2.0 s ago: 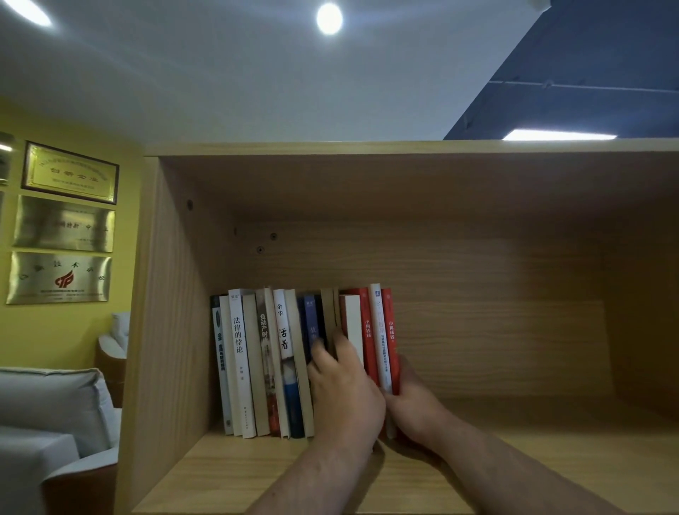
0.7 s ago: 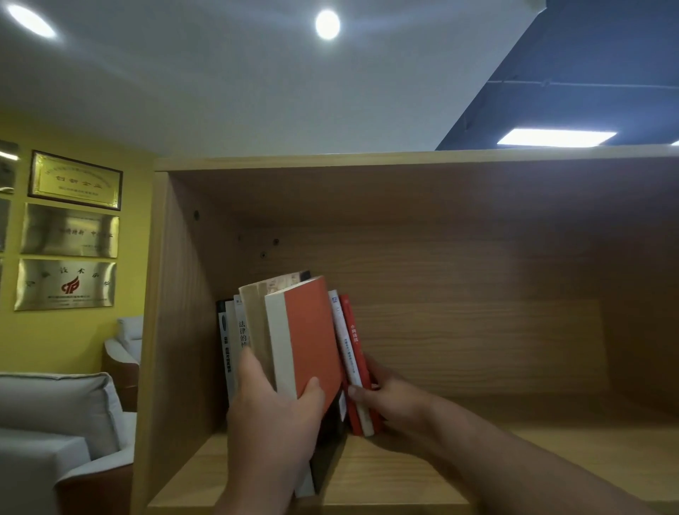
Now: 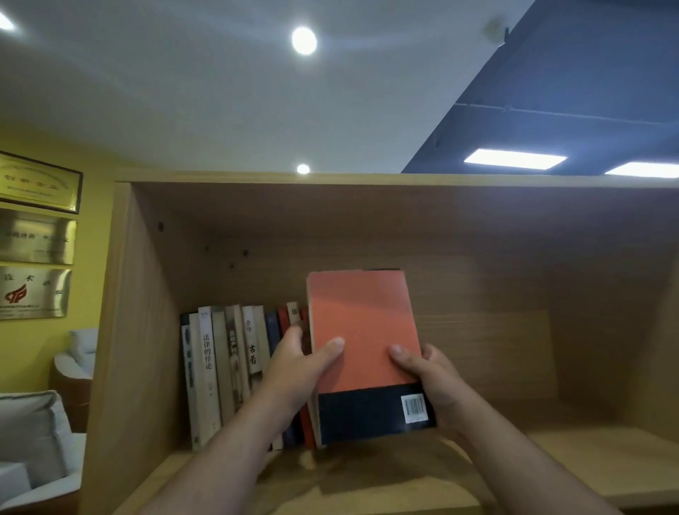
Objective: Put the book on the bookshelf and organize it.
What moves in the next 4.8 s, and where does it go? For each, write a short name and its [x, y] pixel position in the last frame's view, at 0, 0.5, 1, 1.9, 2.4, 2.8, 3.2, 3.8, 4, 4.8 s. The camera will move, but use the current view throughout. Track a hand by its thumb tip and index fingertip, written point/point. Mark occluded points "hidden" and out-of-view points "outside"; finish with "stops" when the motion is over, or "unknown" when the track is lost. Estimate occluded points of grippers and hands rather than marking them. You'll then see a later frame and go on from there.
orange book and black book pair: [367, 356] [347, 351] [340, 372] [330, 371] [326, 363] stops
white leaf-patterned book: [263, 340] [263, 340] [263, 340] [263, 340] [263, 340] [254, 378] [255, 376] [235, 389] [267, 386] [404, 321]
left hand: [343, 338]/[324, 324] [269, 370]/[247, 348] [272, 382]/[263, 363] [260, 382]/[243, 399] [273, 329]/[255, 291] [267, 329]/[257, 299] [260, 323]/[234, 290] [228, 356]/[223, 333] [230, 353]/[232, 334] [258, 366]/[243, 347]
right hand: [385, 350]/[388, 344] [342, 364]/[365, 352] [322, 395]/[342, 367] [317, 400]/[326, 369] [289, 379]/[304, 310] [287, 384]/[304, 319] [288, 383]/[306, 317] [310, 361]/[327, 312] [314, 342]/[311, 350] [417, 327]/[421, 325]

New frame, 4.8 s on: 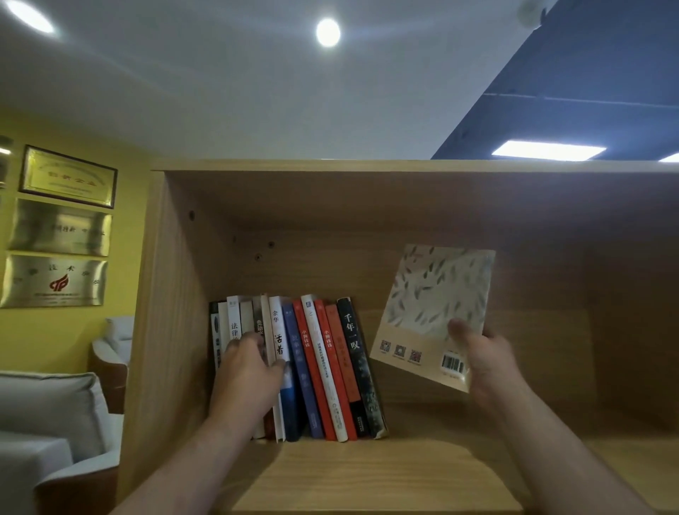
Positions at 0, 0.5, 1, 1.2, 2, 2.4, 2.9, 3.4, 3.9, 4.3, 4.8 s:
white leaf-patterned book: [435, 315] [372, 363] stops
pink book with white band: [268, 342] [277, 350] [276, 369] [265, 375] [378, 374] [404, 366] [391, 350] [376, 358] [377, 365] stops
brown twig-patterned book: [247, 319] [247, 319] [247, 319] [247, 319] [247, 319] [247, 319] [247, 319] [258, 386] [251, 373] [243, 378] [276, 390]
left hand: [284, 357]/[269, 337] [293, 359]/[280, 338] [288, 362]/[279, 340] [269, 364]/[268, 338] [340, 361]/[342, 335] [341, 365]/[345, 350] [270, 365]/[240, 339] [268, 328]/[251, 308] [264, 326]/[240, 312] [247, 374]/[234, 345] [246, 385]/[247, 353]
right hand: [447, 322]/[452, 321] [366, 374]/[367, 352] [364, 372]/[368, 346] [365, 371]/[365, 346] [399, 369]/[403, 353] [424, 381]/[423, 369] [402, 362]/[394, 358] [355, 400]/[365, 347] [368, 395]/[370, 365] [370, 391]/[369, 370] [376, 371]/[378, 352]

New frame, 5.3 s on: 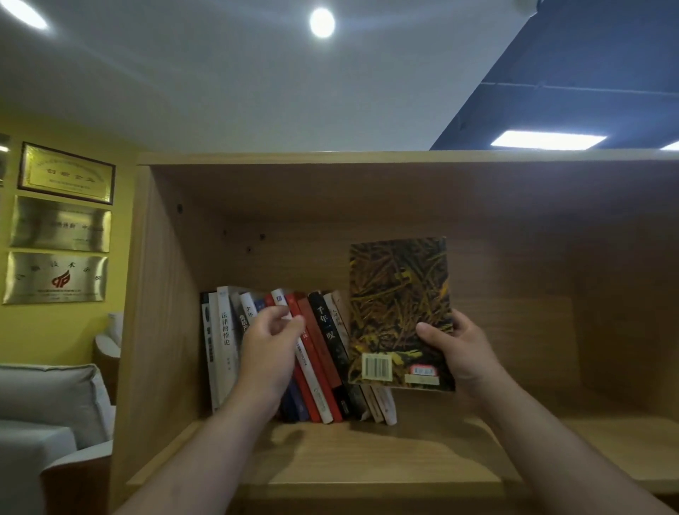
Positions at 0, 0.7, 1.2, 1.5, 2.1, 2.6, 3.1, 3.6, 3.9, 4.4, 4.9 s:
orange book and black book pair: [328, 354] [328, 354] [328, 354] [323, 352] [297, 352] stops
white leaf-patterned book: [338, 324] [338, 324] [338, 324] [333, 346] [322, 353] stops
pink book with white band: [345, 319] [345, 319] [345, 319] [350, 350] [333, 353] stops
brown twig-patterned book: [401, 313] [378, 341] [375, 346] [364, 349] [346, 355] stops
plain white book: [216, 345] [216, 345] [231, 335] [228, 326] [204, 337] [294, 332] [379, 334] [428, 327] [373, 345] [351, 355] [348, 352]
row of assorted books: [294, 366] [282, 361] [286, 358] [279, 355] [261, 345] [261, 345] [261, 345] [261, 345] [261, 345] [260, 353] [255, 356]
left hand: [298, 312]/[296, 304] [240, 367]/[227, 357] [253, 339]/[232, 314] [251, 334]/[236, 298] [215, 341]/[212, 323] [274, 313]/[279, 306] [340, 306]/[353, 304] [330, 315]/[353, 315] [317, 323]/[332, 328] [257, 377]/[223, 349] [300, 396]/[250, 318]
right hand: [417, 328]/[418, 313] [370, 355]/[373, 342] [354, 375]/[368, 351] [338, 370]/[353, 348] [325, 371]/[343, 347] [360, 350]/[349, 372] [394, 324]/[378, 332] [433, 313]/[430, 322] [366, 345]/[360, 339] [334, 366]/[347, 337] [323, 391]/[338, 337]

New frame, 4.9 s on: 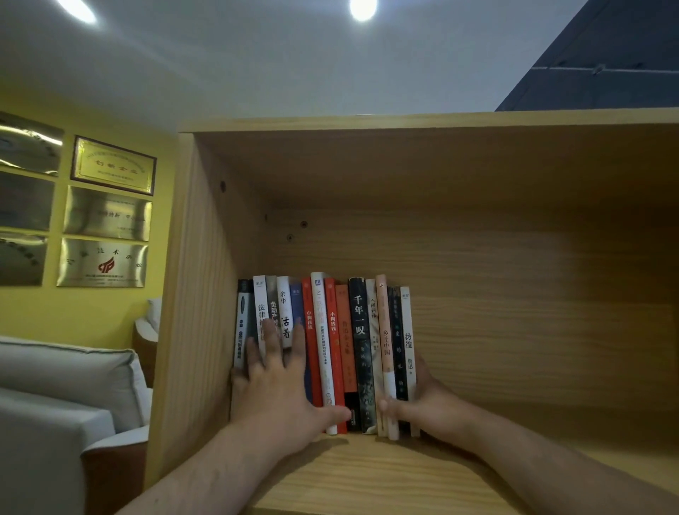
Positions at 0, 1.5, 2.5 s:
plain white book: [410, 359] [395, 359] [397, 360]
left hand: [350, 405]/[294, 312] [322, 390]/[304, 305] [313, 367]/[292, 307]
right hand: [374, 400]/[389, 338] [362, 388]/[385, 309] [383, 337]/[406, 302]

